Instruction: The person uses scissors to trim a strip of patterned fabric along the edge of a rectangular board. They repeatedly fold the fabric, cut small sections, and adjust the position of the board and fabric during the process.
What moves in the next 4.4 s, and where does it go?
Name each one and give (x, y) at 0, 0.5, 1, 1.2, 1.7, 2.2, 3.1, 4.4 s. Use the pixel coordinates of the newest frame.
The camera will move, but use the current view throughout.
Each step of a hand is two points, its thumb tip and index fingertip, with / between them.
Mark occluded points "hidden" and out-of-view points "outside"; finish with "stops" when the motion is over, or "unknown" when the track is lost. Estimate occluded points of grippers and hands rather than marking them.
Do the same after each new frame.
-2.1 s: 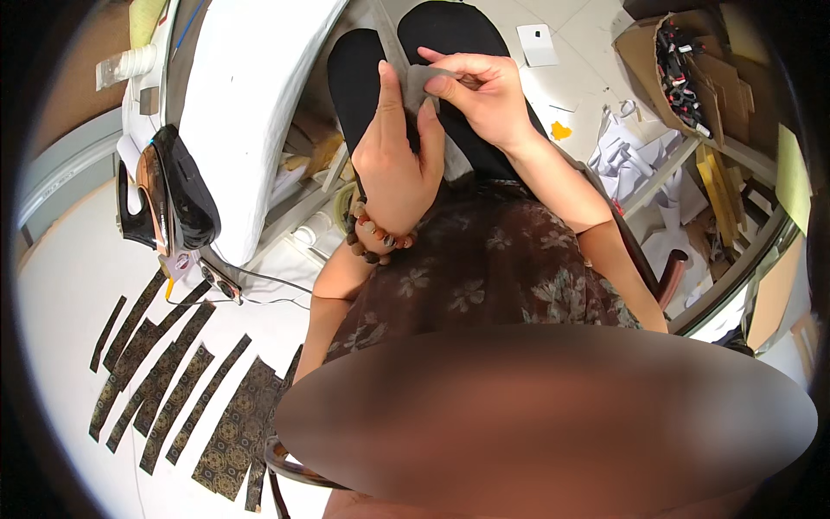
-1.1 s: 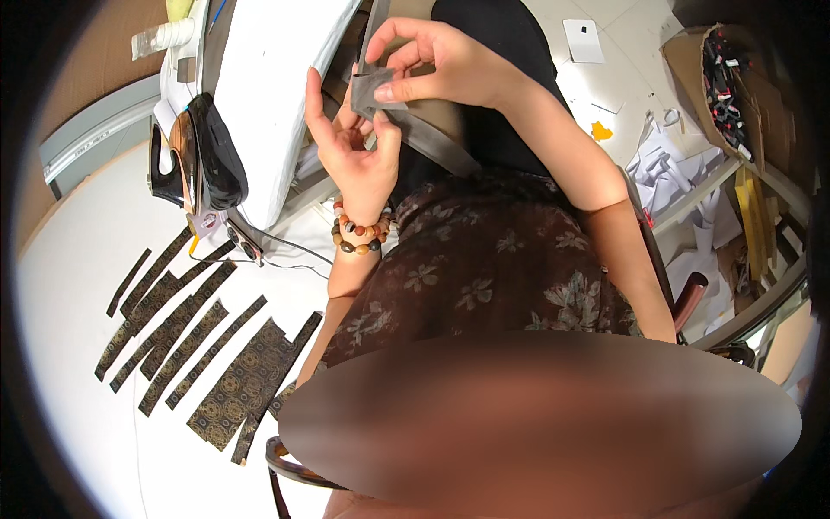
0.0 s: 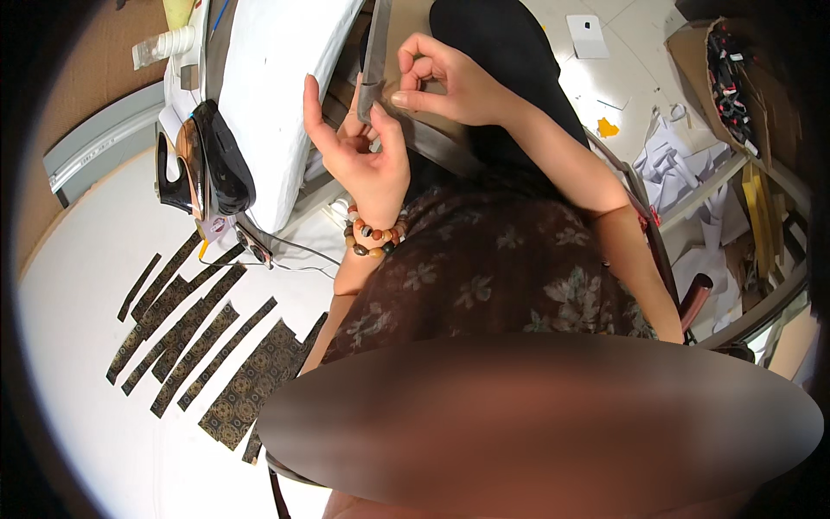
rectangular board with gray fabric edging: (412, 84) (413, 81) (412, 71) (411, 71) (402, 68) (401, 71) (404, 73) (411, 71)
left hand: (379, 109)/(308, 82) (409, 110)/(323, 84) (431, 111)/(359, 81) (430, 112)/(363, 85) (428, 113)/(367, 87) (436, 122)/(384, 89) (425, 122)/(403, 85) (433, 121)/(428, 95)
right hand: (397, 102)/(407, 75) (398, 93)/(390, 69) (428, 104)/(447, 89) (431, 110)/(448, 99) (425, 75)/(395, 78) (450, 86)/(420, 87) (445, 130)/(445, 101) outside

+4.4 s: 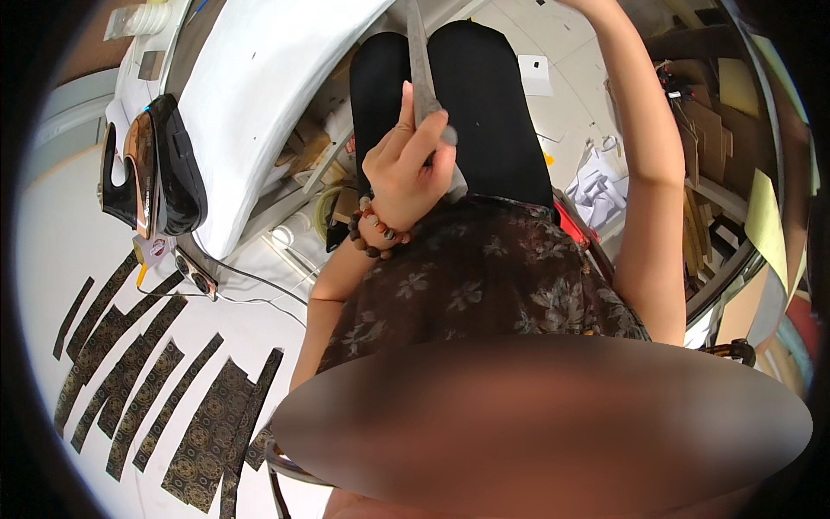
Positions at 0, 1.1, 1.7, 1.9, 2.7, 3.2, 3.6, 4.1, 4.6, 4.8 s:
rectangular board with gray fabric edging: (424, 91) (432, 80) (433, 86) (432, 84) (400, 109) (403, 106) (395, 97) stops
black-handled tailor scissors: hidden (490, 54) (476, 49) (473, 57) (460, 69) (458, 91) (485, 127) (448, 121) (437, 134) (424, 140)
left hand: (434, 141)/(442, 116) (442, 131)/(424, 95) (444, 136)/(418, 107) (440, 138)/(429, 97) (333, 160)/(318, 127) (383, 136)/(333, 92) (341, 153)/(313, 123) (333, 167)/(308, 141) (327, 173)/(296, 158) (320, 182)/(290, 171)
right hand: outside (456, 98)/(470, 80) (447, 113)/(463, 85) (448, 120)/(461, 92) (467, 120)/(462, 96) (484, 142)/(476, 115) (535, 159)/(509, 144) (499, 140)/(476, 133) (486, 139)/(472, 149) (469, 139)/(458, 155)

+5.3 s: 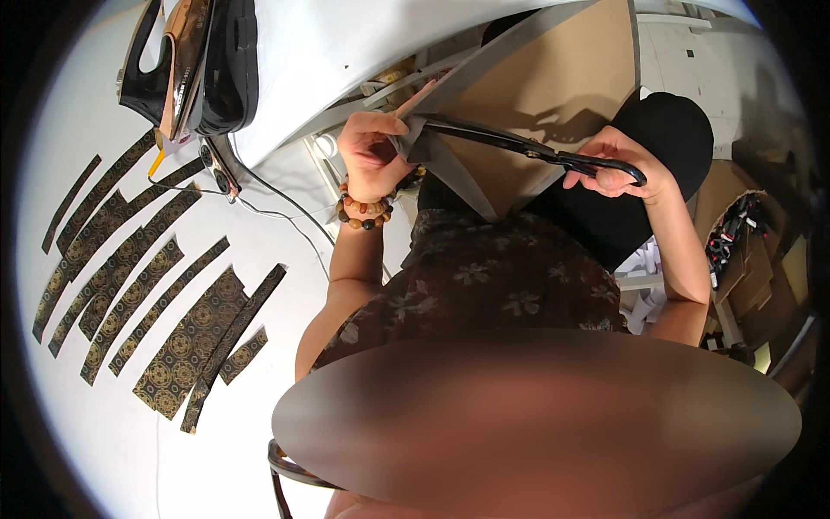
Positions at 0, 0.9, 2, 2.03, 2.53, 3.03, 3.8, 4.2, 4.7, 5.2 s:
rectangular board with gray fabric edging: (534, 99) (534, 105) (526, 115) (528, 113) (538, 118) stops
left hand: (417, 146)/(381, 126) (427, 138)/(387, 98) (440, 157)/(397, 112) (441, 158)/(398, 113) (454, 160)/(415, 119) (463, 163)/(413, 119) (462, 165)/(414, 122) (462, 162)/(413, 120) (468, 168)/(427, 121) (472, 166)/(434, 127)
right hand: (599, 182)/(573, 184) outside (490, 116)/(489, 106) (487, 121)/(486, 116) (459, 154)/(456, 147) (469, 157)/(465, 163) (472, 154)/(470, 148) (479, 148)/(484, 147) (496, 141)/(500, 136) (470, 151)/(484, 160)

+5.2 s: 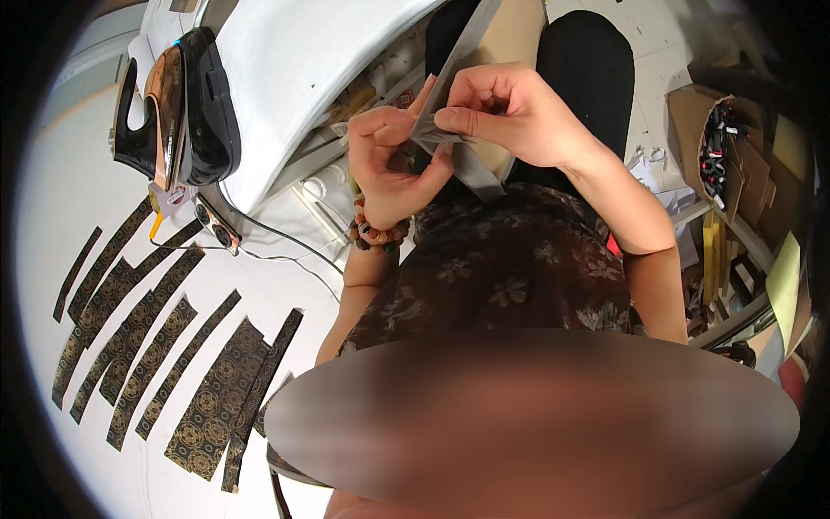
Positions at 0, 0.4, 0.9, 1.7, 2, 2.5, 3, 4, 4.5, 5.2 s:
rectangular board with gray fabric edging: (490, 80) (488, 80) (487, 79) (482, 75) (483, 74) (494, 79) (499, 75) (495, 62) (504, 57) (501, 56)
left hand: (445, 145)/(399, 115) (451, 156)/(396, 126) (445, 148)/(403, 124) (453, 139)/(407, 106) (446, 137)/(403, 102) (447, 136)/(401, 98) (473, 141)/(420, 103) (501, 139)/(479, 99) (496, 142)/(450, 93) (489, 142)/(437, 102)
right hand: (436, 123)/(452, 131) (437, 129)/(462, 137) (440, 127)/(471, 130) (440, 109)/(481, 115) (438, 107)/(481, 111) (433, 102)/(477, 99) (477, 99)/(480, 89) (484, 86)/(507, 76) (496, 99)/(499, 86) (499, 114)/(509, 103)

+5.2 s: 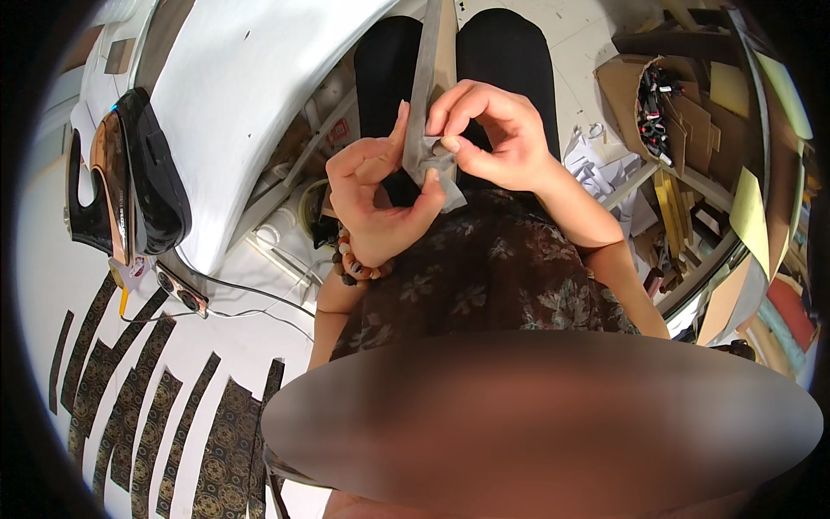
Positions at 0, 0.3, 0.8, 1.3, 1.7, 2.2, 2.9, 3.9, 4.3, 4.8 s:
rectangular board with gray fabric edging: (437, 86) (433, 85) (433, 83) (423, 80) (423, 85) (428, 84) (387, 107) (414, 77) outside (379, 10)
left hand: (436, 173)/(380, 143) (437, 170)/(386, 141) (436, 171)/(384, 142) (427, 161)/(377, 129) (418, 153)/(390, 119) (414, 151)/(386, 118) (317, 142)/(288, 113) (242, 124)/(219, 94) (223, 49)/(196, 51) (241, 60)/(211, 72)
right hand: (442, 145)/(450, 133) (433, 144)/(438, 107) (433, 140)/(441, 133) (420, 139)/(432, 131) (408, 129)/(428, 116) (406, 117)/(417, 92) outside outside outside outside

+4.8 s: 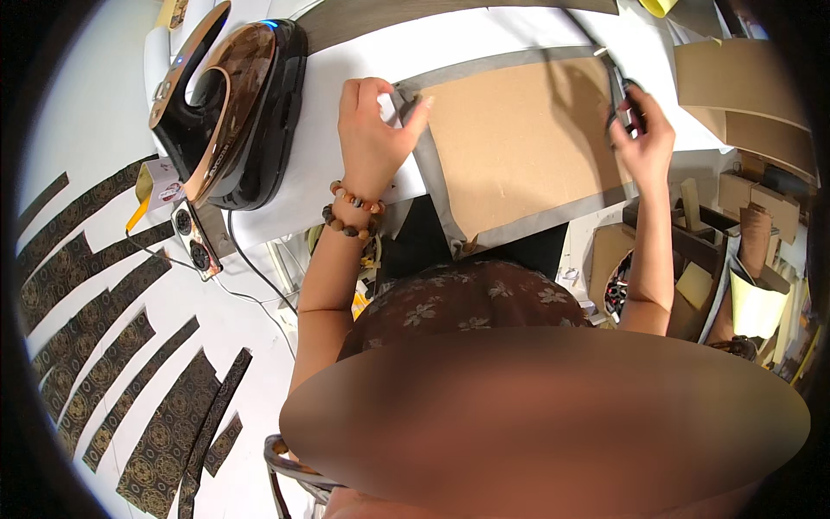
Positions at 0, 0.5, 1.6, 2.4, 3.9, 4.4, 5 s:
rectangular board with gray fabric edging: (521, 143) (524, 170) (520, 184) (523, 191) (524, 193) (526, 193) (529, 187)
black-handled tailor scissors: (616, 86) (521, 140) (514, 145) (554, 110) stops
left hand: (421, 106)/(392, 93) (401, 127)/(396, 130) (410, 150)/(405, 151) (409, 147)/(404, 147) (417, 150)/(412, 147) (400, 127)/(408, 117) (413, 137)/(413, 122)
right hand: (608, 111)/(625, 91) (553, 193)/(556, 151) (549, 188)/(547, 155) (428, 142)/(408, 119) (421, 126)/(419, 122) (424, 124)/(422, 119) (415, 122)/(431, 133)

